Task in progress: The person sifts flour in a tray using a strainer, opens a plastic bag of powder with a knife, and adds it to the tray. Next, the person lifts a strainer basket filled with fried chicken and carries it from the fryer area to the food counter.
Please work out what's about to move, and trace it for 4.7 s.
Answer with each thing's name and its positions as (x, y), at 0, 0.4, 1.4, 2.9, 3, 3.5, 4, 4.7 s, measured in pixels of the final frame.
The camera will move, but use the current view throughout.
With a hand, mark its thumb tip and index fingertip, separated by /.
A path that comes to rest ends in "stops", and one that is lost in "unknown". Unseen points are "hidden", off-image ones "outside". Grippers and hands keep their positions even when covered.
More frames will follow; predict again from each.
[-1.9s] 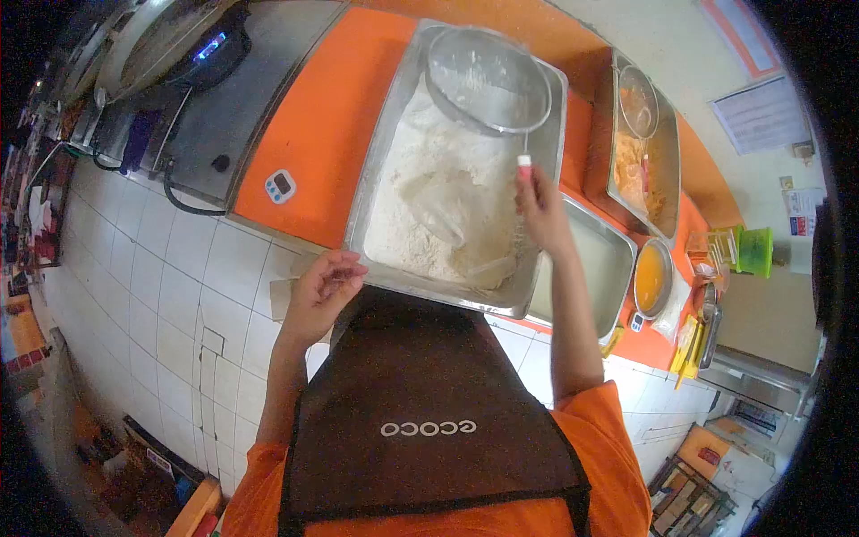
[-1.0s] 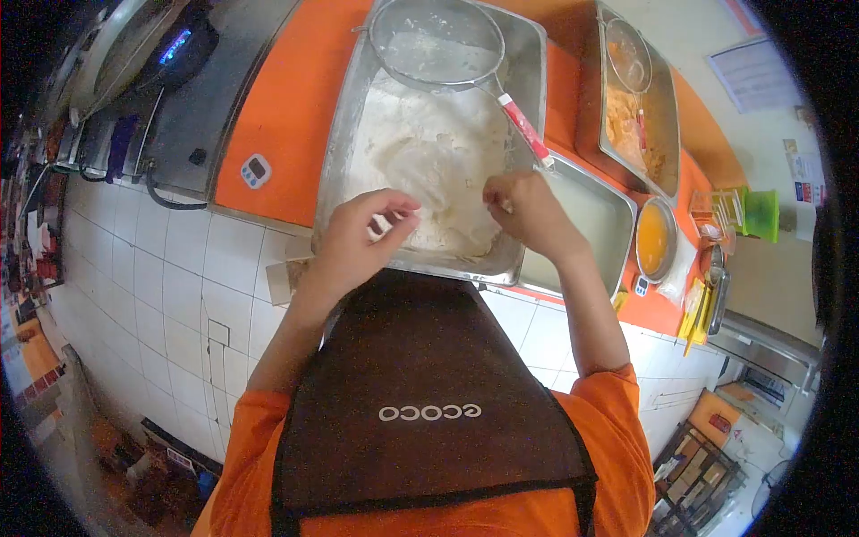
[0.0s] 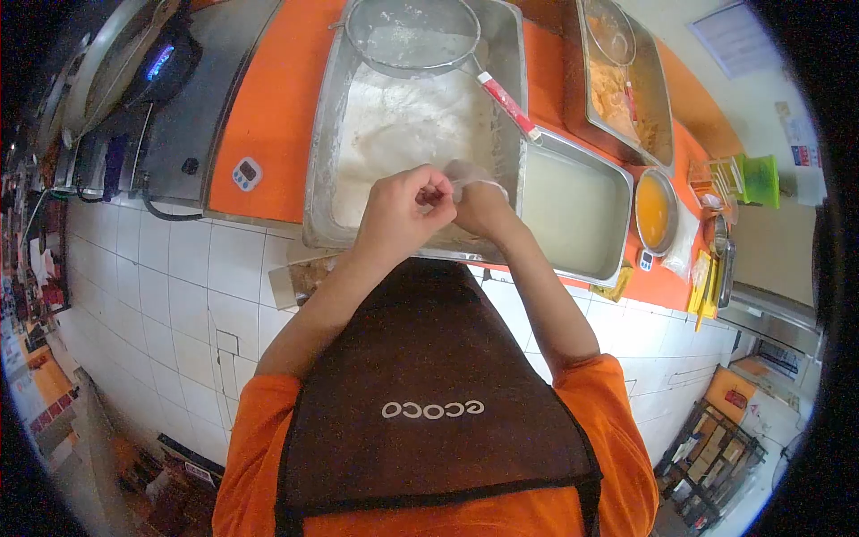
clear plastic glove: (407, 145) (407, 145) (424, 108) (344, 181) (347, 175) (338, 173) (332, 165) (329, 172)
left hand: (450, 200)/(446, 192) (472, 209)/(460, 198) (431, 142)/(424, 121) (342, 208)/(335, 200) (345, 208)/(334, 204) (340, 203)/(333, 198) (338, 201)/(331, 196) (336, 202)/(326, 197)
right hand: (444, 195)/(443, 184) (487, 147)/(454, 150) (487, 147)/(458, 154) (414, 36)/(419, 33) (423, 33)/(429, 31) (413, 20)/(420, 22) (399, 31)/(398, 22) (422, 27)/(419, 26)

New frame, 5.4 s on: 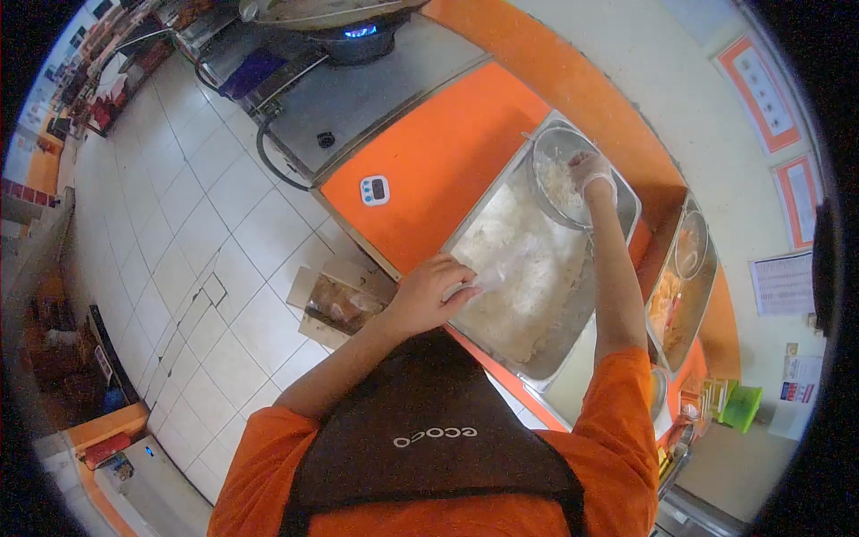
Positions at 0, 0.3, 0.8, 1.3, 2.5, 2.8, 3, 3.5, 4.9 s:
clear plastic glove: (495, 274) (491, 273) (495, 266) (511, 257) (484, 232) stops
left hand: (475, 292)/(468, 281) (472, 290)/(466, 277) (470, 285)/(459, 278) (488, 274)/(479, 267) (463, 267)/(456, 260) (462, 267)/(452, 261) (465, 267)/(454, 262) (464, 267)/(455, 262) (465, 268)/(463, 260)
right hand: (575, 167)/(574, 166) (574, 170)/(574, 165) (569, 159)/(571, 157) (536, 237)/(535, 231) (506, 251)/(507, 246) (514, 264)/(510, 260) (509, 265)/(505, 264) (487, 274)/(476, 275) (549, 221)/(556, 216)

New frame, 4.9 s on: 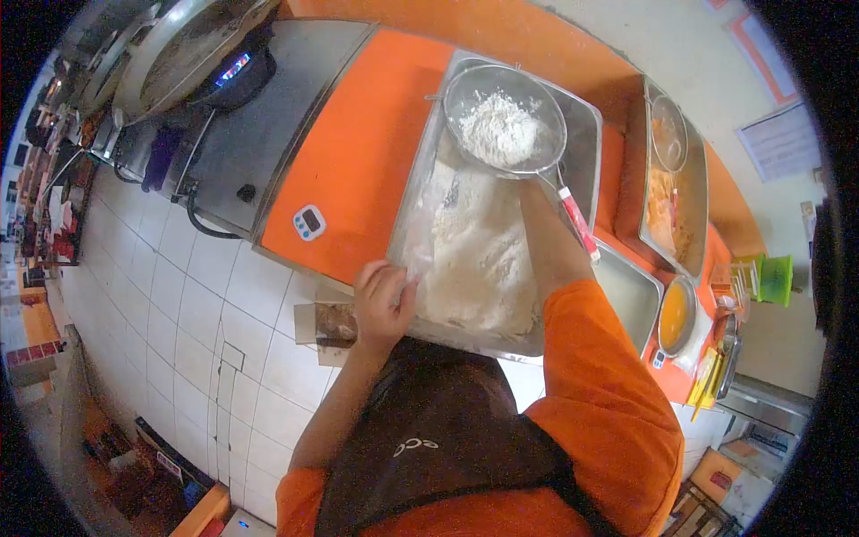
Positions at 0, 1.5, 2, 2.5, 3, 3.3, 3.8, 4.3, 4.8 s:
right hand: (506, 168)/(511, 159) (460, 251)/(451, 263) (520, 101)/(516, 97) (506, 209)/(504, 201) (499, 287)/(495, 282) (466, 281)/(468, 283) (520, 114)/(513, 111) (495, 210)/(487, 196) (504, 190)/(505, 181)

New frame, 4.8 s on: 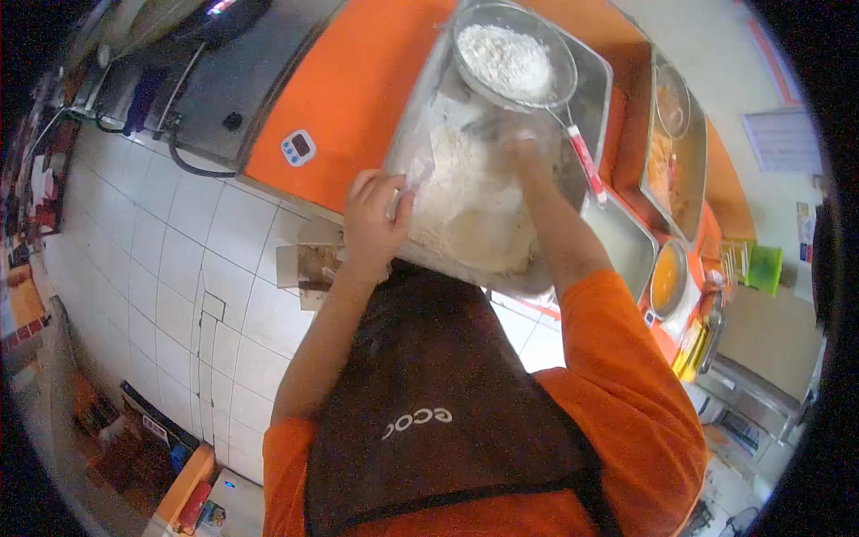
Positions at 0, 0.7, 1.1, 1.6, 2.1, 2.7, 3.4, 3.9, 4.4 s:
right hand: (504, 128)/(505, 119) (478, 90)/(479, 85) (437, 187)/(436, 177) (503, 202)/(503, 195) (509, 145)/(495, 141) (470, 175)/(458, 168) (470, 185)/(459, 192) (534, 46)/(519, 38) (517, 156)/(512, 149)

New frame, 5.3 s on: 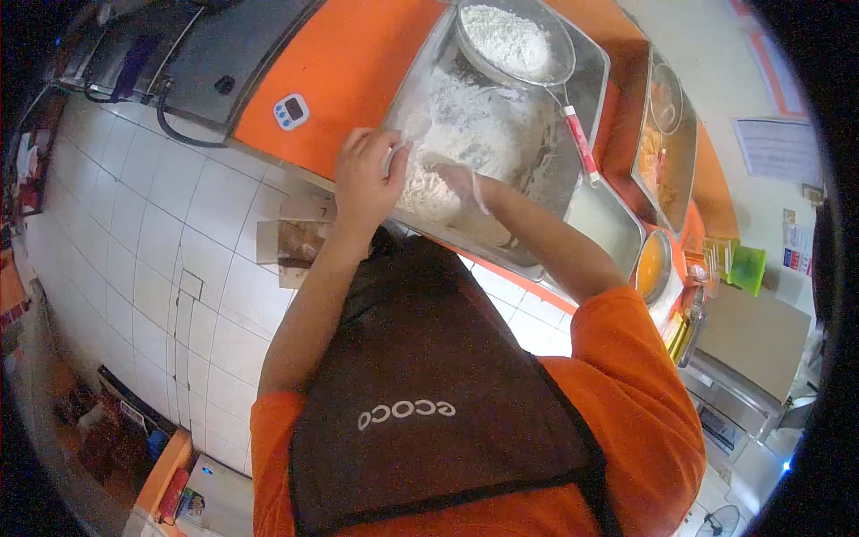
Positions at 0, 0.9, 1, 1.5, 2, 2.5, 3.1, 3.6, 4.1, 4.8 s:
right hand: (428, 167)/(418, 173) (542, 31)/(541, 18) (510, 75)/(504, 57) (411, 144)/(400, 142) (409, 169)/(399, 161) (547, 30)/(528, 33) (481, 113)/(474, 100) (443, 84)/(445, 78) (400, 182)/(400, 181) (414, 201)/(412, 193)

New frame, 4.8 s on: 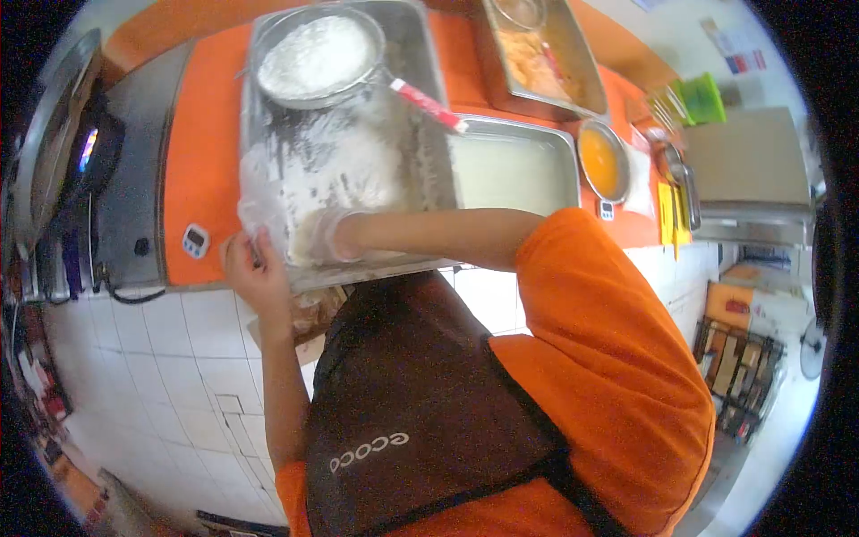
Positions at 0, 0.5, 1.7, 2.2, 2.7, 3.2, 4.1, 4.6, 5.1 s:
clear plastic glove: (260, 195) (260, 198) (252, 195) (251, 200) (248, 196) (251, 201) (370, 198) (316, 238) (262, 423)
left hand: (263, 231)/(253, 233) (261, 232)/(252, 233) (261, 233)/(252, 233) (262, 234)/(251, 231) (261, 236)/(250, 233) (261, 233)/(252, 232) (411, 214)/(396, 211) (356, 266)/(341, 257) (285, 448)/(270, 440)
right hand: (318, 257)/(315, 249) (316, 227)/(307, 227) (358, 210)/(359, 199) (303, 244)/(296, 241) (293, 115)/(298, 132) (320, 47)/(310, 40) (367, 114)/(346, 120) (384, 120)/(384, 93) (387, 144)/(382, 137)

